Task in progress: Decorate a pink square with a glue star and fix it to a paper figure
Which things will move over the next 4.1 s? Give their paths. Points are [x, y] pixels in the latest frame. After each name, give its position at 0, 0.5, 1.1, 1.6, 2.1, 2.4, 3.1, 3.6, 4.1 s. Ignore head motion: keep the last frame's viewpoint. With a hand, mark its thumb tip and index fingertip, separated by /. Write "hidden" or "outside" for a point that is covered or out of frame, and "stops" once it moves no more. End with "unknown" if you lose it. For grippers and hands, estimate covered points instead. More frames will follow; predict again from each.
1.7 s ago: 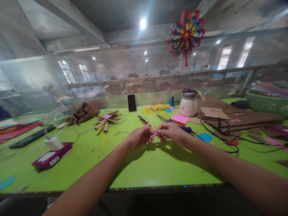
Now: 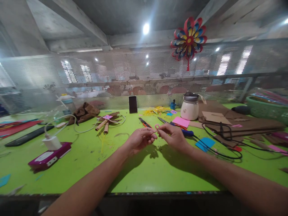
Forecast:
twisted pink paper loop: [157, 129] [157, 129] [157, 131] [158, 132] [157, 135] stops
left hand: [154, 134]/[155, 132] [157, 132]/[157, 134] [158, 136]/[158, 136] [160, 136]/[159, 138] [160, 137]/[158, 139] [161, 139]/[159, 140] stops

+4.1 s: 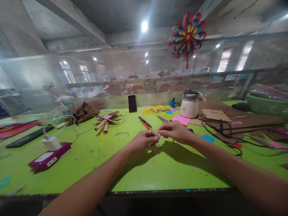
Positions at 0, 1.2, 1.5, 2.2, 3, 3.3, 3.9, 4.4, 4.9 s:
twisted pink paper loop: [158, 134] [157, 129] [157, 129] [158, 130] [160, 133] [159, 130] [159, 133] [155, 129] [157, 131]
left hand: [161, 139]/[159, 140] [159, 133]/[157, 136] [160, 133]/[159, 136] [162, 135]/[160, 138] [163, 138]/[160, 140] [162, 135]/[160, 138] [163, 136]/[160, 140] [158, 132]/[157, 135] [159, 135]/[160, 137]
right hand: [159, 133]/[158, 135] [158, 128]/[160, 132] [157, 131]/[160, 132] [159, 127]/[159, 128] [159, 127]/[162, 131] [160, 122]/[161, 128] [159, 128]/[161, 134] [156, 129]/[158, 134] [156, 129]/[160, 135]

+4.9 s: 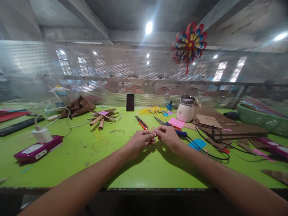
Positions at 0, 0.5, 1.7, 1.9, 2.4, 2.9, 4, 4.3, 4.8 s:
twisted pink paper loop: [153, 131] [152, 133] [152, 142] [152, 142] [152, 140] [153, 144] stops
thin pink paper strip: hidden hidden hidden hidden [154, 110] [156, 110] [151, 113] [148, 117] [147, 118]
left hand: [155, 135]/[156, 137] [155, 134]/[153, 138] [150, 139]/[148, 146] [150, 140]/[148, 145] [150, 138]/[149, 143] [149, 135]/[149, 135] [152, 115]/[150, 115] [146, 122]/[145, 121] [147, 121]/[145, 119]
right hand: [153, 129]/[155, 135] [151, 131]/[154, 138] [155, 116]/[155, 114] [154, 115]/[154, 113] [157, 108]/[157, 109] [158, 107]/[161, 109] [151, 109]/[153, 110] [156, 104]/[156, 105] [150, 123]/[146, 116]

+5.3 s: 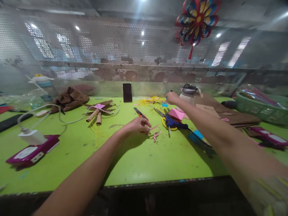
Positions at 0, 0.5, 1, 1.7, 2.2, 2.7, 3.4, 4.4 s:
thin pink paper strip: [154, 128] [156, 134] [156, 128] [158, 127] [159, 124] stops
left hand: [150, 131]/[150, 128] [150, 136]/[152, 135] [151, 131]/[152, 130] [155, 128]/[152, 133] [155, 126]/[150, 133] [156, 126]/[151, 128] [156, 126]/[151, 129] [151, 127]/[153, 128]
right hand: [163, 98]/[163, 98] [165, 111]/[163, 112] [162, 128]/[163, 131] [161, 126]/[165, 130] [163, 125]/[164, 129] [162, 125]/[163, 128] [163, 126]/[166, 132] [160, 124]/[164, 131]

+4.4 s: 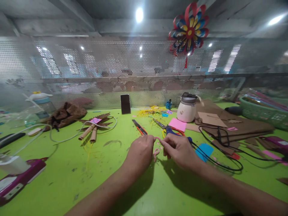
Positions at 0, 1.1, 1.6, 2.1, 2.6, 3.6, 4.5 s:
thin pink paper strip: [158, 139] [158, 138] [156, 143] [158, 143] [155, 133] [159, 142] [165, 143]
left hand: [151, 145]/[153, 145] [158, 137]/[156, 142] [151, 133]/[154, 141] [160, 144]/[157, 152] [155, 136]/[156, 142] [159, 140]/[158, 152] [159, 144]/[158, 156]
right hand: [160, 141]/[165, 150] [161, 141]/[163, 149] [163, 144]/[161, 148] [163, 144]/[160, 143] [159, 146]/[160, 149] [162, 145]/[164, 149] [168, 149]/[160, 140]

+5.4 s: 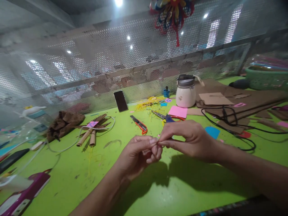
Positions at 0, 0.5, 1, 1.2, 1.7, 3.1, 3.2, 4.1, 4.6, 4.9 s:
thin pink paper strip: [159, 139] [157, 142] [156, 141] [157, 138] [158, 135] [156, 136] [156, 137] [153, 139] [154, 133] [155, 138]
left hand: [157, 141]/[155, 158] [156, 142]/[153, 157] [153, 134]/[156, 139] [154, 131]/[157, 139] [159, 140]/[160, 134] [157, 139]/[158, 140] [157, 139]/[158, 142] [157, 140]/[159, 147] [152, 134]/[159, 139] [155, 135]/[158, 134]
right hand: [162, 145]/[160, 148] [162, 146]/[159, 148] [162, 141]/[163, 145] [162, 137]/[164, 142] [155, 137]/[164, 141] [163, 140]/[158, 141] [163, 143]/[159, 142] [162, 149]/[157, 144] [159, 137]/[159, 140] [157, 142]/[155, 139]

